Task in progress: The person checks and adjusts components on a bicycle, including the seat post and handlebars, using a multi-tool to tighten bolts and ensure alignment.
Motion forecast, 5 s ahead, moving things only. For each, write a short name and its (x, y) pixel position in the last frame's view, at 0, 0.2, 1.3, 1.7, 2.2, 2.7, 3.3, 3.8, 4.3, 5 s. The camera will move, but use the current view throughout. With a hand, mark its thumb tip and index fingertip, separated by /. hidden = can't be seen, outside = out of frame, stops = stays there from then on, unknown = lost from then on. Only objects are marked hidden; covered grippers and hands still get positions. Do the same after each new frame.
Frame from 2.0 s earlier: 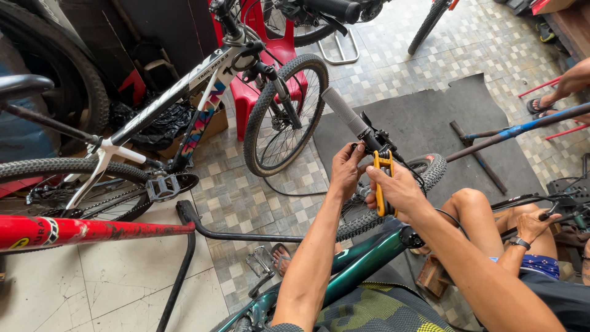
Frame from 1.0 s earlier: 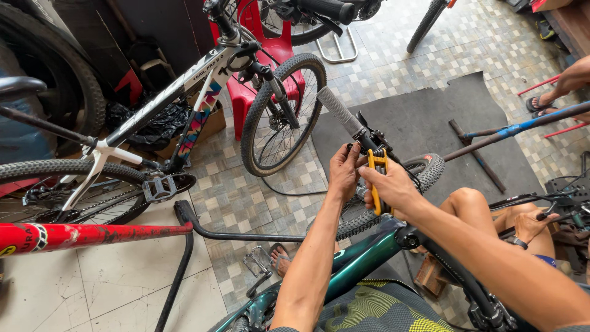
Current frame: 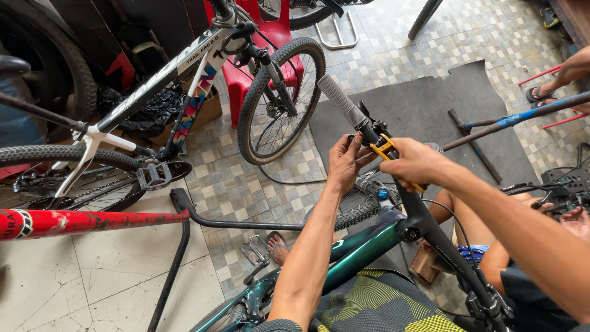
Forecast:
yellow and black folding multi-tool: (394, 160) (397, 156) (387, 143) (382, 136) (374, 151) (375, 144) (383, 144) (385, 146) (384, 152) (386, 144)
left hand: (358, 137)/(365, 136) (358, 137)/(366, 136) (376, 155)/(370, 124) (376, 147)/(371, 128) (371, 157)/(363, 136) (374, 154)/(365, 138) (371, 155)/(376, 136) (373, 149)/(362, 138) (370, 163)/(371, 151) (373, 160)/(369, 132)
right hand: (383, 168)/(386, 165) (389, 167)/(392, 165) (378, 149)/(376, 134) (357, 145)/(368, 120) (370, 131)/(366, 150) (381, 119)/(371, 135) (387, 133)/(386, 152) (387, 136)/(380, 131) (370, 131)/(376, 155) (380, 140)/(387, 151)

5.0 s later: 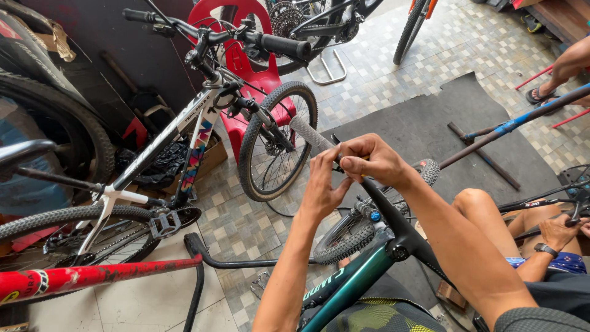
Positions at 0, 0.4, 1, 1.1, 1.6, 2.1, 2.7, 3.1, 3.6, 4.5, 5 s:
yellow and black folding multi-tool: (356, 164) (348, 164) (344, 178) (350, 166) (349, 172) (345, 164) (338, 174) (347, 174) (343, 156) (336, 172) hidden
left hand: (353, 180)/(343, 155) (348, 176)/(343, 155) (347, 185)/(350, 158) (349, 187)/(352, 161) (353, 178)/(347, 160) (349, 184)/(351, 154) (345, 178)/(344, 151) (294, 160)/(294, 139) (336, 165)/(341, 159) stops
right hand: (347, 162)/(360, 171) (330, 174)/(346, 157) (348, 188)/(350, 160) (362, 181)/(351, 161) (340, 185)/(367, 164) (366, 182)/(344, 170) (329, 191)/(352, 165) (349, 181)/(349, 165) (349, 185)/(338, 161) (351, 176)/(358, 166) (350, 169)/(348, 149)

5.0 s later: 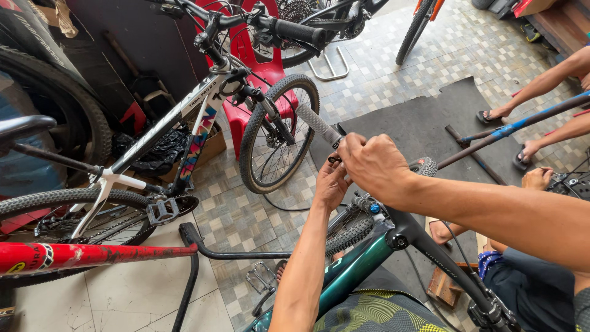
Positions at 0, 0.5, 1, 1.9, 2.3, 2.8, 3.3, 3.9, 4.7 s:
yellow and black folding multi-tool: hidden hidden hidden hidden hidden hidden (391, 149) (367, 134) (348, 152)
left hand: (343, 163)/(343, 151) (343, 161)/(345, 155) (342, 160)/(345, 154) (337, 157)/(344, 152) (339, 158)/(345, 151) (340, 158)/(346, 152) (340, 156)/(346, 151) (346, 155)/(347, 150) (360, 141)/(360, 152)
right hand: (358, 162)/(358, 142) (345, 162)/(345, 151) (356, 164)/(360, 150) (359, 163)/(369, 158) (362, 163)/(363, 143) (367, 164)/(374, 151) (364, 166)/(368, 156) (348, 151)/(348, 134) (347, 150)/(346, 138)

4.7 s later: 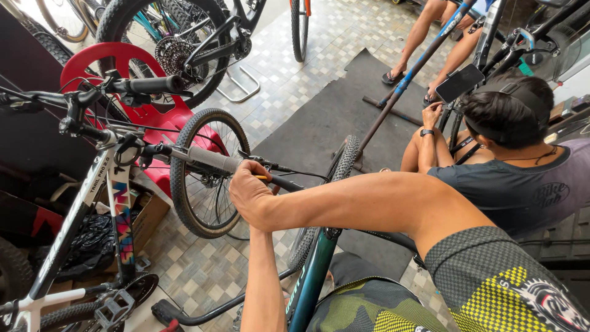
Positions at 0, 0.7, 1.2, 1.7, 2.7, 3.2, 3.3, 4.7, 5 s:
yellow and black folding multi-tool: (261, 177) (259, 171) (262, 172) (265, 173) (272, 164) (259, 163) (260, 163) hidden hidden
left hand: (258, 166)/(263, 176) (257, 175)/(249, 159) (272, 176)/(277, 175) (248, 182)/(257, 169) (266, 187)/(257, 169) (260, 183)/(259, 172) (264, 185)/(259, 172) (263, 182)/(265, 177) (266, 179)/(268, 176)
right hand: (259, 176)/(253, 165) (262, 178)/(257, 169) (270, 189)/(269, 178) (260, 189)/(261, 173) (280, 215)/(271, 180) (261, 179)/(259, 166) (260, 180)/(257, 161) (251, 183)/(251, 175) (248, 182)/(247, 174)

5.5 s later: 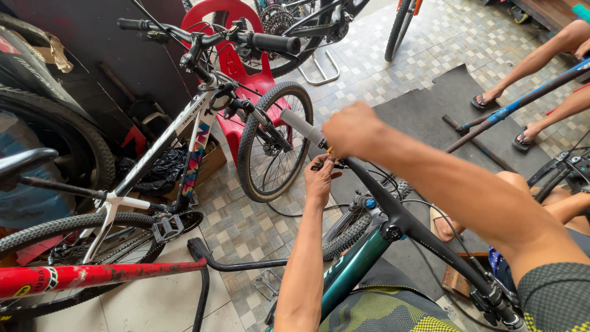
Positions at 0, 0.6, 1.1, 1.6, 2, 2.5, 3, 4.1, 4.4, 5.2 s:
yellow and black folding multi-tool: (331, 150) (340, 148) (348, 147) (345, 155) (337, 150) (341, 157) (338, 157) (328, 154) (334, 151) (326, 156)
small black handlebar lever: (317, 166) (316, 166) (315, 167) (313, 170) (305, 166) stops
left hand: (330, 158)/(333, 156) (329, 157)/(332, 155) (328, 156)/(333, 155) (326, 159)/(330, 155) (316, 156)/(319, 158) stops
right hand: (335, 157)/(341, 141) (339, 159)/(345, 153) (344, 134)/(357, 145) (346, 172)/(358, 156) (344, 164)/(344, 148) (343, 169)/(345, 145) (335, 167)/(342, 137) (323, 158)/(332, 151) stops

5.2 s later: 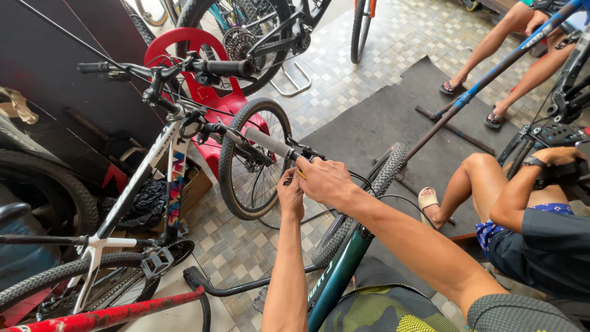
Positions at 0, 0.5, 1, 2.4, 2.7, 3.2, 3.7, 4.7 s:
yellow and black folding multi-tool: (301, 172) (303, 172) (306, 167) (310, 177) (313, 174) (313, 172) (355, 183) (441, 227)
left hand: (297, 169)/(301, 169) (295, 168)/(302, 166) (298, 169)/(301, 170) (303, 170)/(308, 173) (305, 170)/(308, 173) (302, 172)/(308, 172) (303, 176)/(301, 167) (307, 180)/(312, 179)
right hand: (302, 177)/(304, 168) (304, 178)/(306, 168) (309, 178)/(301, 170) (308, 183)/(308, 171) (313, 182)/(307, 171) (314, 182)/(317, 162) (344, 193)/(349, 178) (430, 231)/(438, 222)

